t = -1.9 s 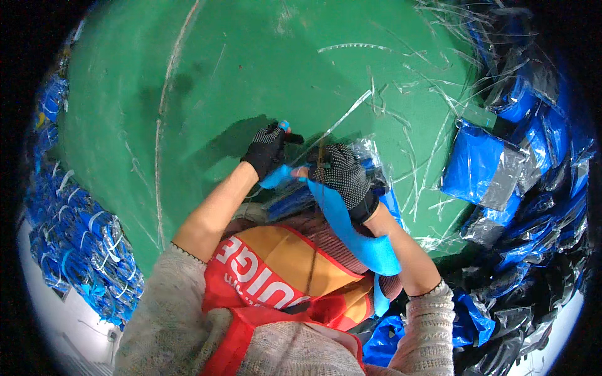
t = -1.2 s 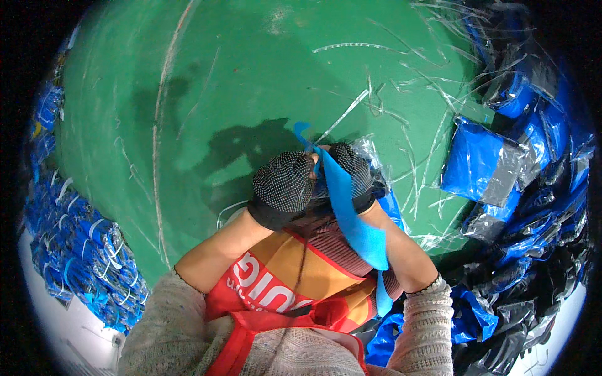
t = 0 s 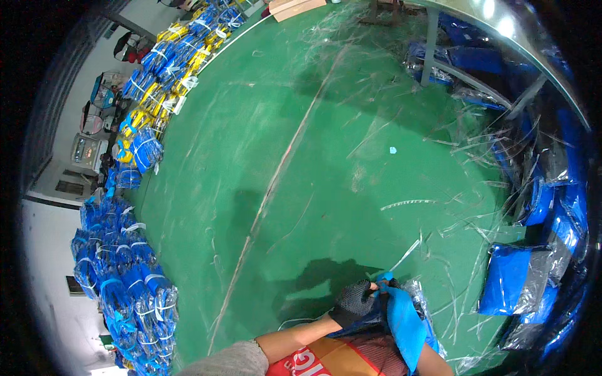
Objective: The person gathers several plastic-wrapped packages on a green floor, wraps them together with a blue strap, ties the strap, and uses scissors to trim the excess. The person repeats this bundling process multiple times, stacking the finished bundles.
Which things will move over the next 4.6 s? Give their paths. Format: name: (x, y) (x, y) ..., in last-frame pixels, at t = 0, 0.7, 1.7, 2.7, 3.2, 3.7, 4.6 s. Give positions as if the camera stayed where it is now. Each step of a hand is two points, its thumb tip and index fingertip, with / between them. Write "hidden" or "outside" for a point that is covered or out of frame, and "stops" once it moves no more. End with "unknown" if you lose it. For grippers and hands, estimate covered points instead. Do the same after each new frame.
long light-blue strap: (404, 324) (412, 321) (381, 323) (387, 349) (395, 341) (362, 360) (389, 327)
left hand: (372, 294)/(376, 287) (387, 292)/(390, 284) (357, 284)/(363, 274) (367, 280)/(372, 286) (366, 288)/(368, 289) (375, 295)/(376, 289) (353, 298)/(357, 286)
right hand: (384, 286)/(384, 287) (396, 281)/(385, 277) (383, 282)/(381, 278) (370, 309)/(368, 297) (373, 306)/(369, 328) (364, 321)/(359, 327) (361, 297)/(369, 286)

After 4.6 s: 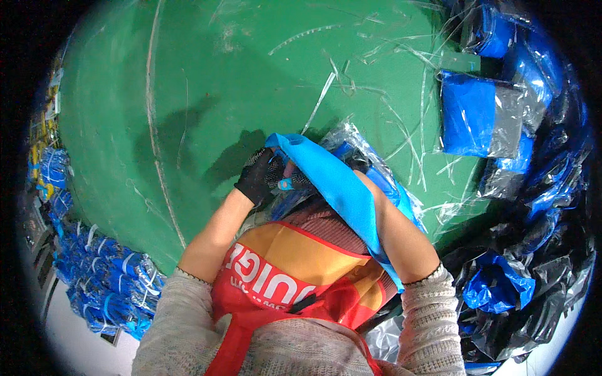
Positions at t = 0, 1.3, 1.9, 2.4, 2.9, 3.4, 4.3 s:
long light-blue strap: (339, 188) (349, 207) (353, 210) (361, 210) (366, 223) (364, 228) (355, 313)
left hand: (282, 168)/(282, 153) (300, 176)/(300, 170) (294, 173)/(299, 162) (292, 164)/(292, 148) (289, 175)/(288, 170) (289, 175)/(281, 174) (326, 181)/(331, 174)
right hand: (286, 164)/(292, 148) (300, 176)/(296, 170) (297, 166)/(293, 157) (297, 176)/(290, 169) (306, 184)/(312, 179) (297, 183)/(303, 183) (367, 257)/(373, 244)

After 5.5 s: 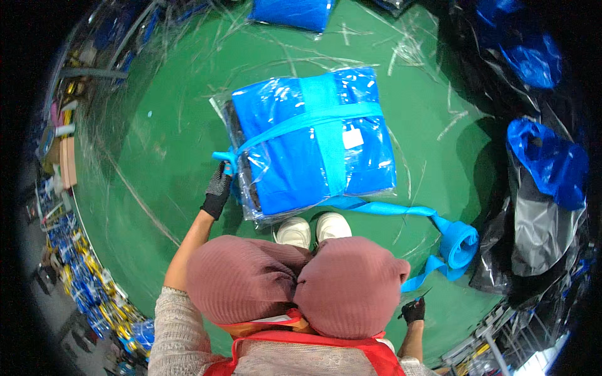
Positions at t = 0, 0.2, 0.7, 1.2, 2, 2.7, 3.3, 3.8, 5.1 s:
bundle of wrapped blue packages: (310, 143) (310, 143) (310, 143) (310, 143) (310, 143) (255, 164) (121, 225) stops
long light-blue strap: (437, 226) (432, 222) (376, 212) (257, 235) (267, 245) (444, 235) (468, 225) (422, 74) (374, 40)
black-handled scissors: (416, 301) (432, 299) (298, 137) (288, 158) (233, 228) (325, 167) (439, 198) (444, 182) (434, 53)
left hand: (227, 166)/(228, 160) (218, 170)/(214, 160) (245, 190)/(243, 180) (214, 220)/(226, 216) (233, 237)/(237, 230) (216, 176)/(207, 172) (182, 173)/(178, 164) (125, 1)/outside (160, 74)/(159, 68)
right hand: (423, 297)/(415, 300) (432, 297)/(429, 294) (327, 163)/(337, 147) (339, 152)/(319, 120) (252, 233)/(266, 234) (318, 174)/(316, 158) (423, 207)/(434, 195) (433, 190)/(440, 187) (418, 78)/(434, 79)

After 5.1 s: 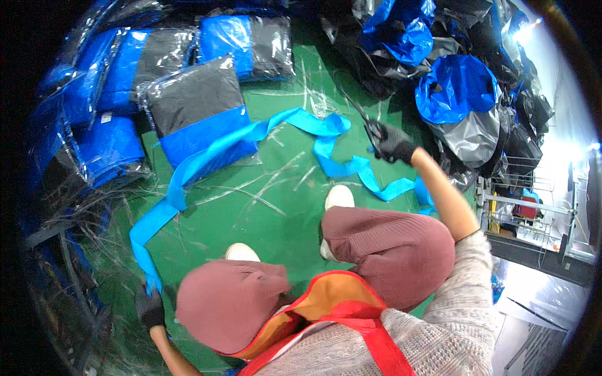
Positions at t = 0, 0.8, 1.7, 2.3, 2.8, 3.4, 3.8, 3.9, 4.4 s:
long light-blue strap: (292, 118) (270, 153) (170, 217) (213, 237) (291, 148) stops
black-handled scissors: (367, 122) (460, 55) (329, 108) stops
wrapped blue and gray package: (199, 118) (199, 118) (219, 121) (249, 187) (237, 197) (238, 199) (232, 196) (231, 195) (224, 191)
wrapped blue and gray package: (245, 47) (245, 47) (245, 47) (245, 47) (245, 47) (238, 56) (237, 184) (226, 209) (230, 198)
left hand: (156, 286)/(144, 280) (206, 281)/(188, 250) (197, 135)/(172, 144) (170, 293)/(163, 292) (227, 206)/(213, 192) (252, 198)/(228, 182) (195, 216)/(190, 212) (190, 224)/(182, 224) (216, 227)/(182, 236)
right hand: (368, 152)/(369, 135) (449, 61)/(455, 57) (279, 100)/(270, 108) (278, 178)/(275, 172) (271, 177)/(263, 175) (285, 59)/(280, 63) (296, 164)/(285, 165) (290, 166)/(279, 164) (273, 200)/(267, 169)

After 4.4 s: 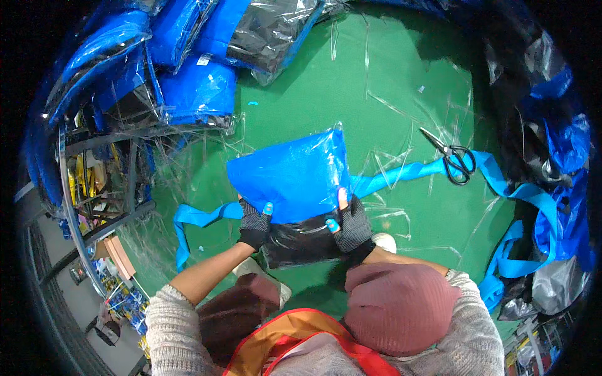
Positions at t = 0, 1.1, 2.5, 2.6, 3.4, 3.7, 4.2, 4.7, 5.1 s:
wrapped blue and gray package: (293, 193) (294, 159) stops
wrapped blue and gray package: hidden (51, 138) (277, 81) (278, 82) (278, 196) (304, 204) (303, 191) (304, 190) (310, 197)
left hand: (270, 206)/(239, 194) (85, 213)/(74, 212) (247, 103)/(233, 93) (248, 101)/(239, 92) (229, 208)/(239, 202) (266, 220)/(261, 209) (254, 179)/(236, 167) (267, 165)/(252, 160) (247, 71)/(255, 73)
right hand: (331, 220)/(343, 188) (251, 81)/(268, 84) (322, 66)/(343, 52) (320, 66)/(337, 56) (310, 186)/(324, 154) (331, 198)/(339, 175) (340, 191)/(365, 182) (338, 183)/(354, 185) (394, 9)/outside

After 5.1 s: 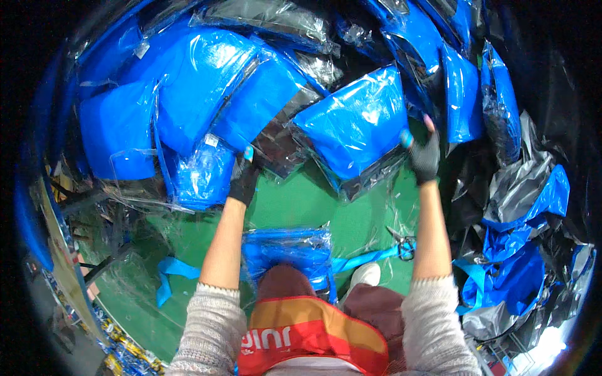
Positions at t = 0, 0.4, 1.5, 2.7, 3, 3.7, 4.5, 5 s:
wrapped blue and gray package: (356, 130) (426, 174) (282, 209) (287, 276) (292, 267) stops
wrapped blue and gray package: (268, 115) (303, 182) hidden (287, 265) (287, 258) (271, 260) hidden hidden
wrapped blue and gray package: (124, 141) (124, 141) (124, 141) (124, 141) (124, 141) (127, 148) (306, 232) hidden
wrapped blue and gray package: (199, 85) (199, 85) (199, 85) (199, 85) (199, 85) (209, 83) (323, 163) (331, 162)
left hand: (252, 150)/(256, 148) (279, 180)/(278, 171) (198, 200)/(226, 178) (266, 291)/(245, 277) (245, 250)/(232, 244) (111, 164)/(102, 155) (270, 130)/(281, 137) (302, 128)/(293, 132)
right hand: (404, 137)/(428, 118) (466, 214)/(477, 194) (347, 177)/(351, 153) (320, 278)/(334, 261) (334, 246)/(347, 238) (239, 92)/(242, 89) (338, 111)/(346, 82) (375, 155)/(365, 158)

